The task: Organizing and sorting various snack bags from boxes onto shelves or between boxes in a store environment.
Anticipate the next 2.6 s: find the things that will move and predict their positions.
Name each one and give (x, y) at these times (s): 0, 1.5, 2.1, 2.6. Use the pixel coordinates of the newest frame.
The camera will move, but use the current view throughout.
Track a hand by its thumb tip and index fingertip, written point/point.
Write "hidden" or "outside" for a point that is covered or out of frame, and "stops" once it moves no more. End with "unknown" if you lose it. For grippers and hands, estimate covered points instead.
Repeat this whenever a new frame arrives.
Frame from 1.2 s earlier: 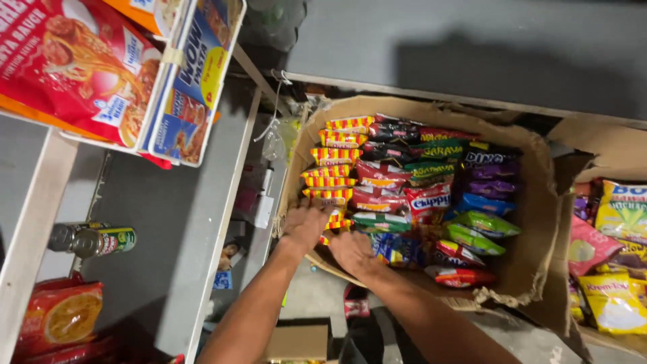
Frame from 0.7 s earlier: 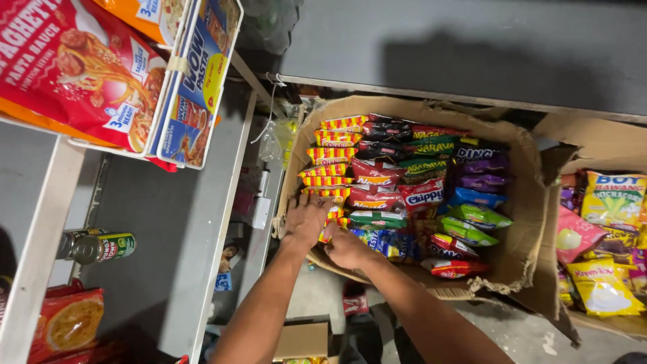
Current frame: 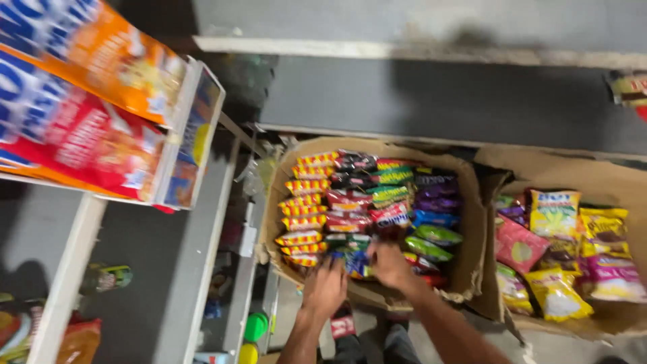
left hand: (345, 278)/(340, 259) outside/(614, 312) (587, 339)/(565, 310) (598, 353)/(585, 337)
right hand: (374, 260)/(371, 256) outside/(547, 295) outside outside

